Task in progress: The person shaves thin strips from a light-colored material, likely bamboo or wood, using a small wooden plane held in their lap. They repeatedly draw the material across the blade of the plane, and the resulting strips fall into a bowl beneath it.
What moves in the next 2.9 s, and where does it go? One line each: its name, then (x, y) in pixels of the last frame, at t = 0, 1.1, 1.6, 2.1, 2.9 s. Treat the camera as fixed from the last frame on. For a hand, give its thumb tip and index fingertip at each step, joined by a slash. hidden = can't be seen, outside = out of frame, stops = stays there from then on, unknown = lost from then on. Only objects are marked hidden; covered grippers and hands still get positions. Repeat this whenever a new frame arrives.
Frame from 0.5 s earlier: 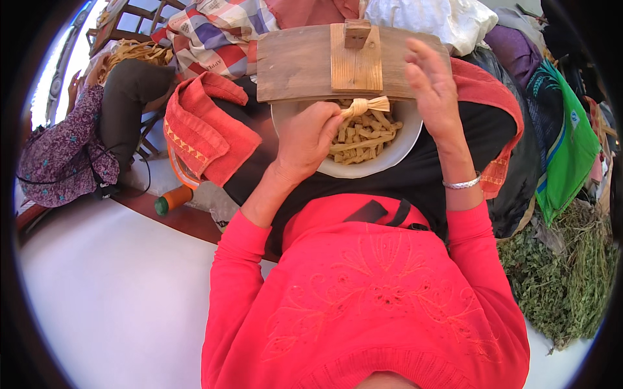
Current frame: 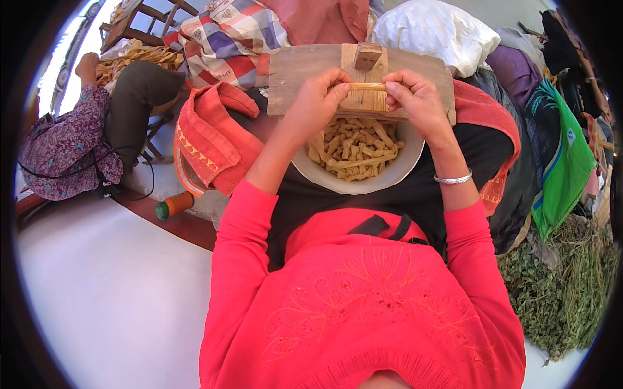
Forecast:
pale yellow folded strip: (366, 87) (384, 177) (382, 119) (380, 131) (373, 125)
left hand: (348, 87)/(348, 89) (379, 121)/(381, 137) (378, 133)/(381, 126) (384, 142)/(384, 119) (358, 133)/(361, 125)
right hand: (387, 83)/(381, 83) (381, 177)/(363, 179) (386, 116)/(381, 111) (381, 131)/(371, 129) (398, 102)/(393, 88)

